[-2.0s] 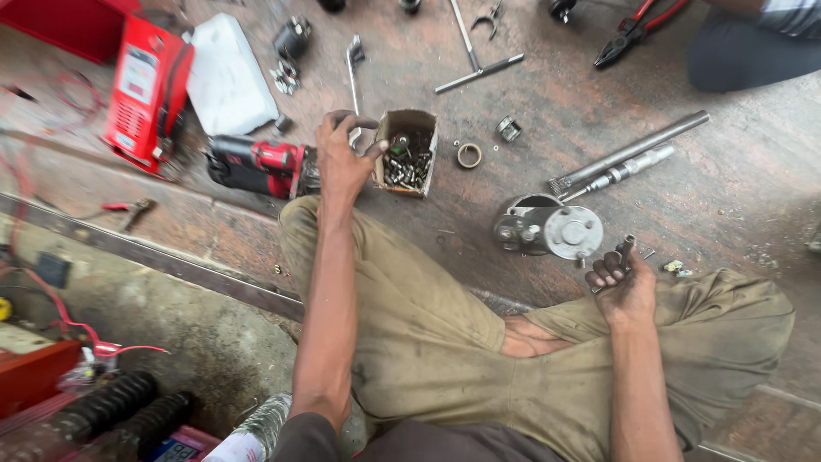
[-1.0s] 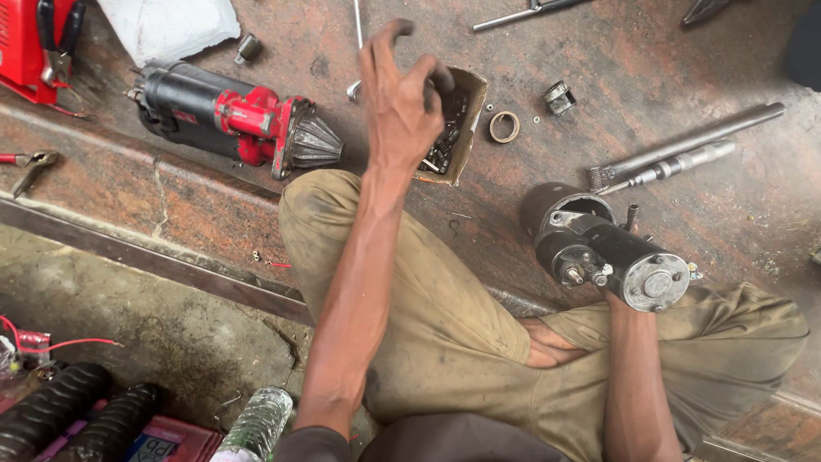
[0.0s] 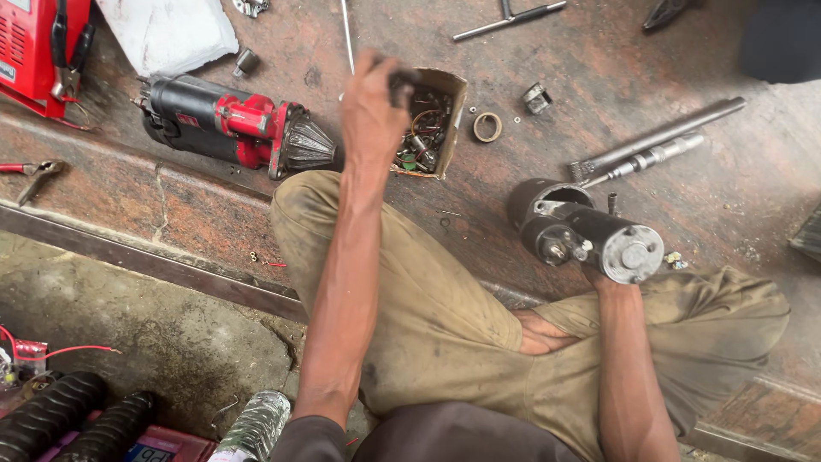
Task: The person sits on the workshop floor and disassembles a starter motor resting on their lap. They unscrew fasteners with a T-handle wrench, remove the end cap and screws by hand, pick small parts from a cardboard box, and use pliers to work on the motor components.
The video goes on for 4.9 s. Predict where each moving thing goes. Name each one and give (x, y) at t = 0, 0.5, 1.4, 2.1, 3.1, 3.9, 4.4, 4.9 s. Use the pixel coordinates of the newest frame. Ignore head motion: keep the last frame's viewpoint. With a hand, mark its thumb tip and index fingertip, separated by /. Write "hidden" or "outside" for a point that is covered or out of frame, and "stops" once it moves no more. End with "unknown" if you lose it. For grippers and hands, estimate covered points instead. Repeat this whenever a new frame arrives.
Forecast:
thin red wire with small connector: hidden hidden (402, 124) (365, 72) (404, 111) (405, 119) (404, 120) hidden
short dark metal shaft part: (613, 205) (609, 213) (612, 228) hidden hidden (474, 189) (451, 168) (456, 215)
left hand: (404, 91)/(407, 76) (425, 156)/(425, 149) (359, 90)/(344, 68) (337, 72)/(325, 69) (400, 115)/(374, 66) (401, 114)/(373, 79) (402, 112)/(373, 75) unknown
right hand: (619, 219)/(607, 212) (620, 228)/(610, 221) (614, 224)/(606, 216) (476, 292)/(477, 270) (434, 130)/(433, 114) (492, 179)/(471, 180) (462, 163)/(453, 153) (464, 209)/(461, 199)

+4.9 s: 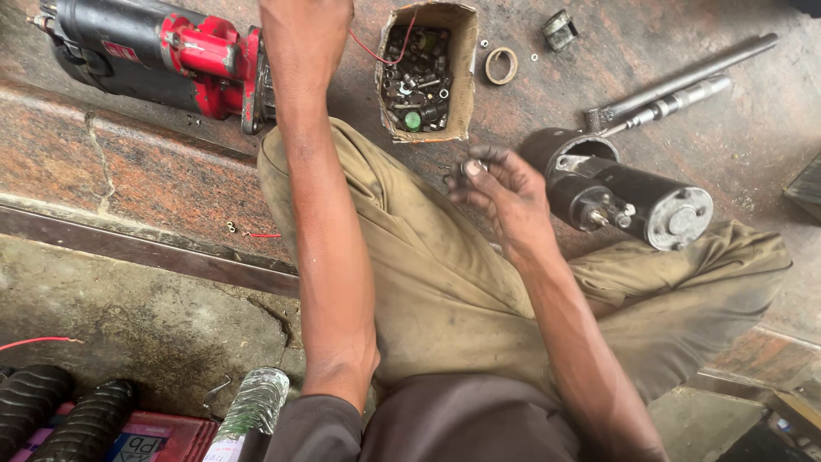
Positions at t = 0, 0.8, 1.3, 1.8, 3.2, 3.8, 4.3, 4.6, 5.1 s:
short dark metal shaft part: (464, 172) hidden hidden hidden hidden hidden (500, 249) (513, 231) (502, 226)
right hand: (475, 165)/(470, 154) (443, 110)/(429, 69) (447, 110)/(427, 77) (443, 104)/(413, 72) (463, 101)/(441, 91) (448, 107)/(433, 89) (475, 227)/(477, 190) (494, 229)/(500, 200) (485, 230)/(487, 202)

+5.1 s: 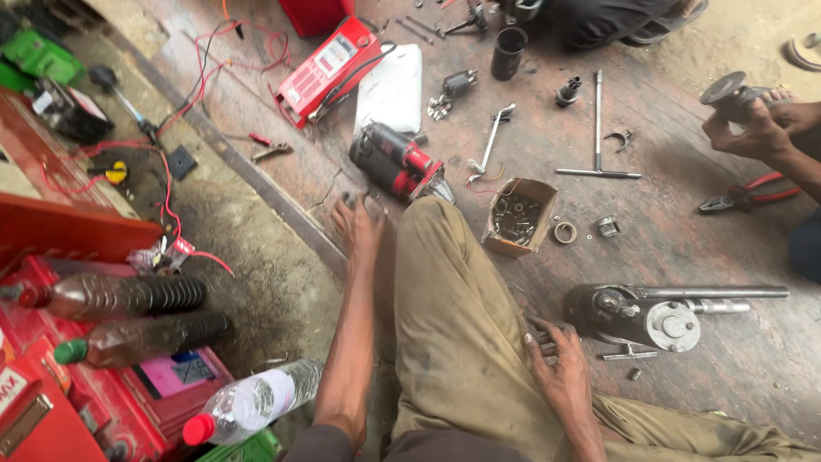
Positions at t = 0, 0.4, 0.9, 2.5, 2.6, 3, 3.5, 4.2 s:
red and black handled pliers: (744, 196) (744, 196) (744, 196) hidden (793, 293) (718, 339) (711, 334) (688, 327)
short dark metal shaft part: (543, 344) (564, 368) (641, 403) (540, 254) (544, 249) (611, 297) (625, 303) (605, 311)
left hand: (388, 207)/(365, 185) (392, 224)/(369, 204) (372, 219)/(348, 207) (569, 270)/(570, 244) (578, 268)/(577, 240) (653, 334)/(682, 307) (658, 316)/(688, 292) (609, 350)/(653, 296)
right hand: (528, 340)/(534, 320) (549, 365)/(554, 340) (622, 390)/(641, 373) unknown

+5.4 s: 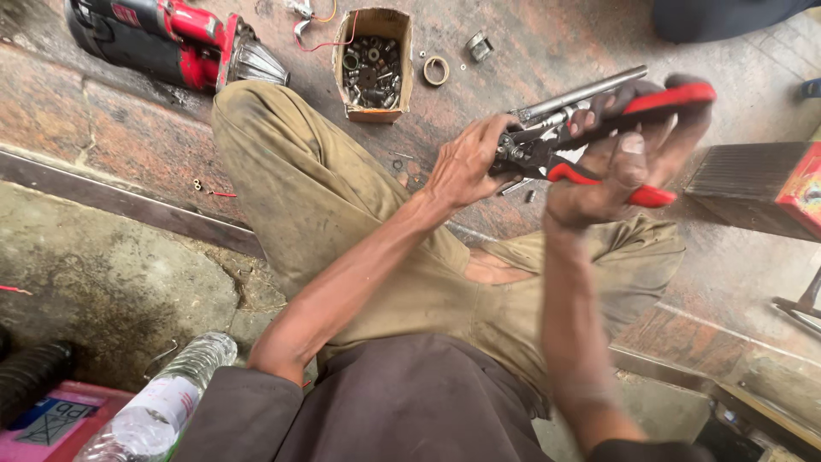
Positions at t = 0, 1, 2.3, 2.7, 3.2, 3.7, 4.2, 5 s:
red and black handled pliers: (584, 148) (586, 145) (588, 154) (585, 163) (596, 170) (595, 165) (591, 154) (586, 164)
left hand: (515, 176)/(515, 122) (517, 177)/(524, 139) (517, 175)/(515, 148) (518, 179)/(528, 139) (524, 181)/(533, 143) (524, 182)/(539, 136) (514, 201)/(531, 125) (525, 188)/(520, 143)
right hand: (631, 142)/(681, 79) (638, 160)/(641, 95) (631, 198)/(593, 115) (608, 202)/(669, 101) (635, 191)/(692, 115) (640, 185)/(655, 156) (650, 179)/(665, 107) (637, 196)/(653, 124)

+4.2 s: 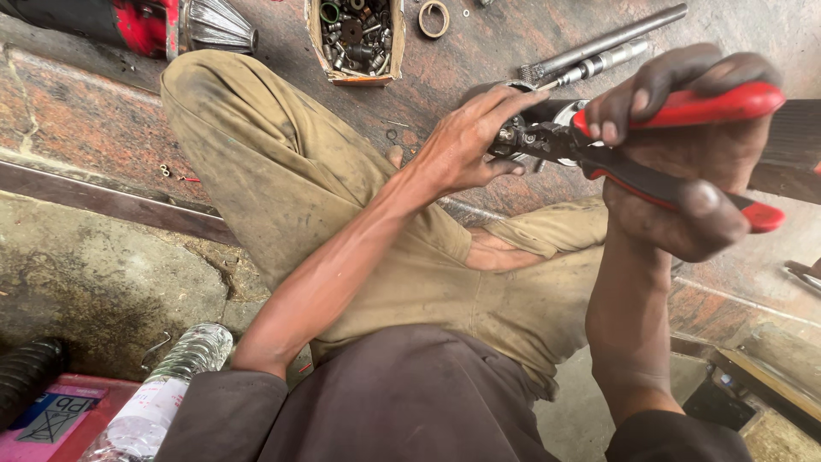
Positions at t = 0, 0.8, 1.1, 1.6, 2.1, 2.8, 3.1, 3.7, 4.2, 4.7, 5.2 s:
red and black handled pliers: (622, 145) (614, 154) (614, 153) (606, 164) (621, 153) (629, 159) (630, 154) (616, 164) (621, 164) (639, 168) (627, 158)
short dark metal shaft part: (504, 136) (517, 140) (514, 147) (523, 144) (519, 144) (514, 144) (511, 144) (518, 140) (514, 148) stops
left hand: (522, 178)/(547, 91) (535, 161)/(532, 111) (547, 177)/(547, 117) (526, 160)/(547, 120) (544, 163)/(563, 95) (539, 169)/(564, 96) (530, 177)/(552, 83) (541, 174)/(547, 110) (540, 164)/(547, 123) (546, 165)/(543, 130) (549, 168)/(543, 126)
right hand: (695, 183)/(724, 87) (675, 199)/(704, 107) (672, 202)/(699, 109) (633, 180)/(765, 127) (670, 197)/(695, 69) (677, 207)/(783, 75) (706, 192)/(745, 80) (650, 193)/(776, 101) (669, 231)/(787, 105) (776, 218)/(756, 122) (796, 262)/(750, 142)

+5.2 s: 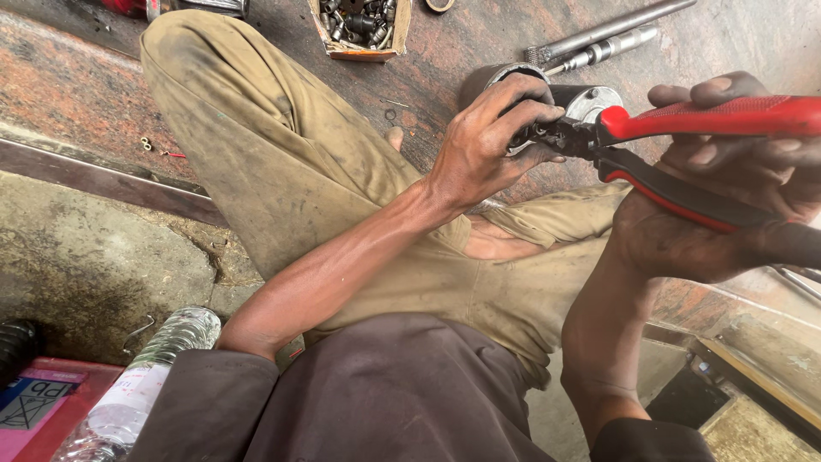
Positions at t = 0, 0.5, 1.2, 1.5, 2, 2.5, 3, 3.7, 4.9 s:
left hand: (556, 156)/(554, 112) (542, 163)/(552, 105) (539, 151)/(547, 95) (546, 148)/(555, 106) (543, 155)/(556, 108) (552, 155)/(559, 108) (542, 157)/(560, 111) (552, 152)/(558, 111) (539, 152)/(568, 109)
right hand: (812, 263)/(775, 138) (806, 277)/(794, 84) (713, 186)/outside (711, 200)/(802, 72) (733, 178)/outside (704, 204)/(818, 85) (709, 183)/outside (715, 219)/outside (702, 156)/outside

